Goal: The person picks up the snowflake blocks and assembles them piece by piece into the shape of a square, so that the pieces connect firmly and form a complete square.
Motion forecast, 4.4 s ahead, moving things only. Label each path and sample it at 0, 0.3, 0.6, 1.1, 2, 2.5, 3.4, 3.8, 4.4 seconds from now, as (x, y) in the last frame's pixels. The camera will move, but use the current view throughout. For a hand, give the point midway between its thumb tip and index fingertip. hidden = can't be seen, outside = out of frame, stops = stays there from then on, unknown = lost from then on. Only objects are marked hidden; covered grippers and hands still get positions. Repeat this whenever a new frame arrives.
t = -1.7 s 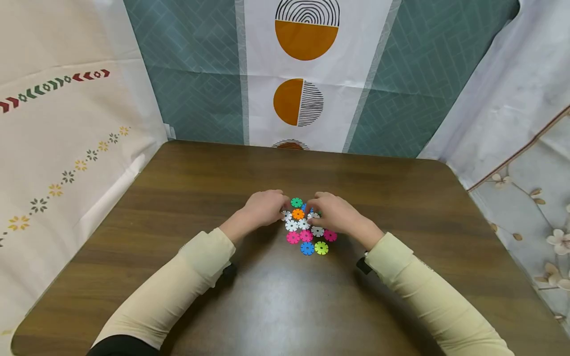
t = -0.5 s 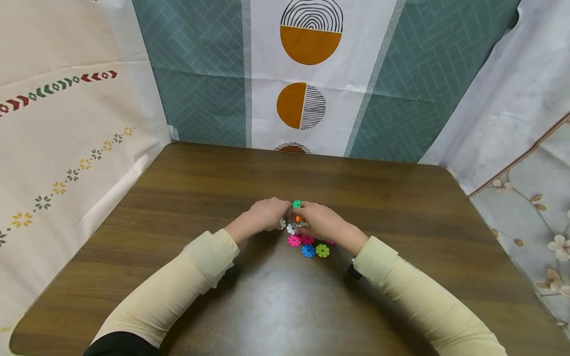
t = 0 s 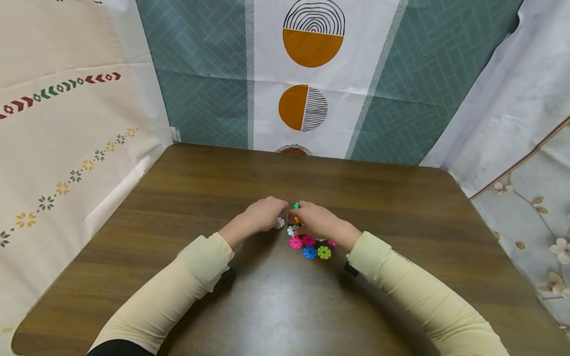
white snowflake block: (280, 222) (279, 221) (279, 220) (285, 208) (294, 201) (295, 203) (284, 200) stops
white snowflake block: (292, 230) (292, 231) (292, 230) (304, 209) (304, 206) (304, 208) (293, 204) (294, 202) (292, 199)
pink snowflake block: (296, 242) (296, 242) (296, 242) (296, 242) (296, 242) (296, 242) (296, 242) (295, 242) (307, 216)
left hand: (279, 224) (277, 223) (277, 222) (283, 211) (294, 203) (294, 206) (283, 203) stops
right hand: (290, 231) (290, 232) (290, 230) (301, 212) (302, 206) (304, 211) (296, 230) (292, 245) (301, 219)

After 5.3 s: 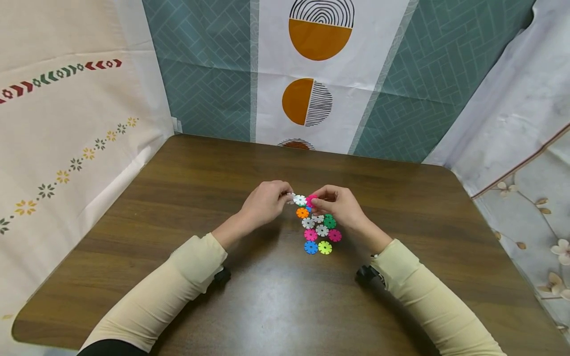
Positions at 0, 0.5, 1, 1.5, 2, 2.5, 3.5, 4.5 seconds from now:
pink snowflake block: (312, 201) (311, 200) (312, 199) (305, 206) (302, 205) (303, 205) (305, 210) (305, 202)
pink snowflake block: (311, 234) (311, 234) (311, 234) (311, 234) (311, 234) (310, 235) (316, 215) (313, 206)
left hand: (290, 198) (291, 201) (297, 200) (299, 206) (298, 205) (298, 206) (299, 209) (305, 204)
right hand: (308, 201) (307, 204) (308, 204) (306, 206) (309, 235) (305, 238) (311, 214) (312, 204)

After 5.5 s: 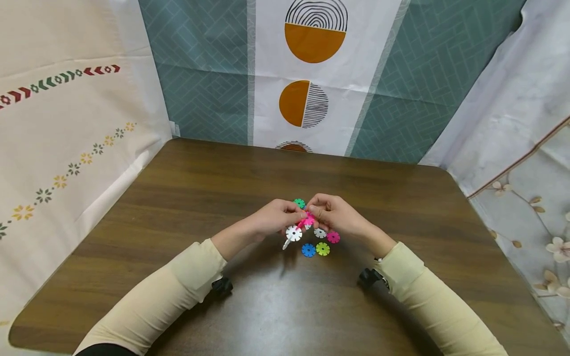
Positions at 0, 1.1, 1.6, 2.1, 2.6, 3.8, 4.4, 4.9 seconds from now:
white snowflake block: (287, 243) (285, 239) (288, 235) (297, 237) (297, 240) stops
pink snowflake block: (300, 224) (297, 219) (296, 214) (298, 215) (298, 218) stops
pink snowflake block: (308, 220) (304, 213) (301, 206) (301, 206) (301, 210) stops
yellow-green snowflake block: (322, 248) (322, 242) (315, 214) (312, 209) (310, 210) (305, 211) (308, 213) (310, 214)
pink snowflake block: (333, 236) (333, 236) (333, 236) (333, 236) (333, 236) (333, 236) (330, 240) (322, 232)
left hand: (303, 221) (298, 215) (296, 208) (296, 208) (297, 213) (292, 212) (294, 215) (295, 216)
right hand: (306, 213) (318, 245) (313, 216) (310, 212) (309, 216) (325, 237) (328, 240) (320, 235)

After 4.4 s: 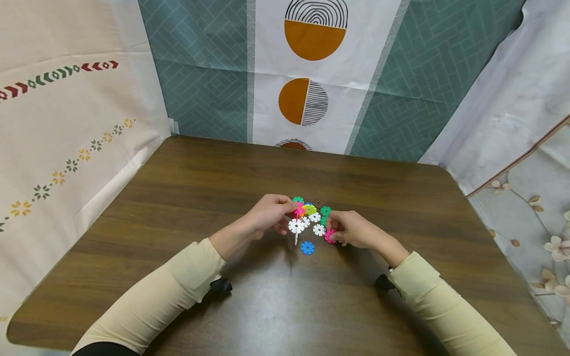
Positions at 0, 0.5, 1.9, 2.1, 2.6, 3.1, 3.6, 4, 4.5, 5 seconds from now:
white snowflake block: (297, 237) (296, 239) (299, 243) (301, 243) (301, 245) (294, 252) (286, 244) (287, 247) stops
white snowflake block: (297, 225) (296, 227) (299, 231) (301, 231) (300, 233) (293, 239) (283, 231) (284, 234) stops
pink snowflake block: (297, 217) (297, 217) (299, 220) (300, 221) (301, 222) (293, 229) (281, 223) stops
pink snowflake block: (299, 210) (300, 210) (302, 212) (303, 213) (303, 213) (293, 213) (281, 205) (283, 207) stops
yellow-green snowflake block: (309, 210) (310, 211) (312, 212) (313, 213) (313, 213) (302, 211) (291, 206) (292, 208) stops
pink snowflake block: (330, 236) (323, 229) (323, 214) (324, 215) (323, 217) (314, 220) (302, 210) (303, 212) stops
blue snowflake block: (307, 247) (307, 247) (307, 247) (307, 247) (307, 247) (307, 247) (307, 247) (307, 249) (316, 223) (318, 215)
left hand: (294, 212) (295, 212) (299, 213) (301, 214) (301, 217) (311, 217) (299, 209) (300, 210) stops
right hand: (329, 237) (321, 232) (320, 214) (320, 214) (319, 215) (311, 217) (306, 240) (304, 250) (313, 223) (318, 215)

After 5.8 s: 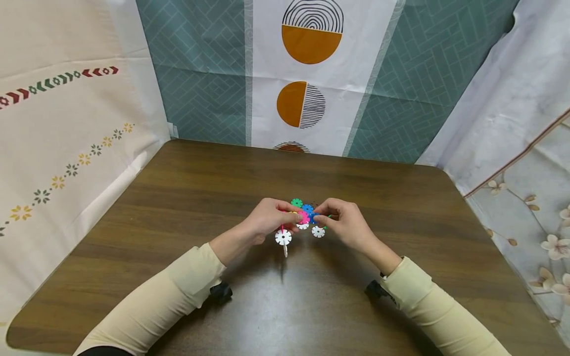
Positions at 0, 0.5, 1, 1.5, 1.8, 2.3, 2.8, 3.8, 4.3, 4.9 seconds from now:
pink snowflake block: (282, 228) (283, 229) (284, 231) (284, 236) (281, 234) (279, 235) stops
yellow-green snowflake block: (295, 212) (296, 212) (293, 218) (290, 225) (288, 228) stops
pink snowflake block: (303, 218) (304, 219) (305, 221) (302, 224) stops
white snowflake block: (318, 231) (318, 231) (318, 231) (318, 231) (318, 231) (318, 235) (323, 243) (323, 220) stops
right hand: (311, 218) (313, 220) (312, 221) (312, 222) (315, 220) (316, 238) (320, 244) (318, 219) stops

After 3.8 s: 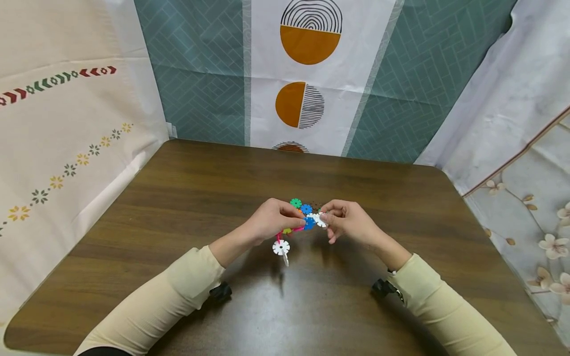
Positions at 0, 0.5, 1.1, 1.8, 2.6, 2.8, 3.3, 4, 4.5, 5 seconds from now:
white snowflake block: (285, 259) (283, 257) (280, 256) (277, 267) (292, 279) (293, 279) (291, 279) (293, 279) (299, 276) (310, 272)
white snowflake block: (281, 247) (280, 245) (278, 243) (275, 253) (284, 270) (284, 270) (283, 269) (285, 269) (289, 268) (299, 266)
pink snowflake block: (279, 237) (278, 236) (276, 239) (274, 242) (277, 263) (277, 262) (275, 261) (277, 261) (281, 260) (289, 259)
yellow-green snowflake block: (287, 230) (287, 228) (286, 230) (285, 233) (278, 243) (278, 243) (276, 242) (278, 242) (281, 240) (286, 241)
pink snowflake block: (298, 228) (297, 227) (298, 225) (295, 231) (288, 237) (288, 236) (287, 236) (288, 235) stops
blue snowflake block: (308, 223) (308, 220) (310, 219) (309, 224) (294, 227) (294, 227) (293, 227) (295, 226) stops
white snowflake block: (322, 220) (320, 221) (318, 221) (315, 225) (303, 221) stops
green snowflake block: hidden hidden hidden hidden (325, 224) (325, 224) (325, 224) (321, 225) (316, 218) (313, 219)

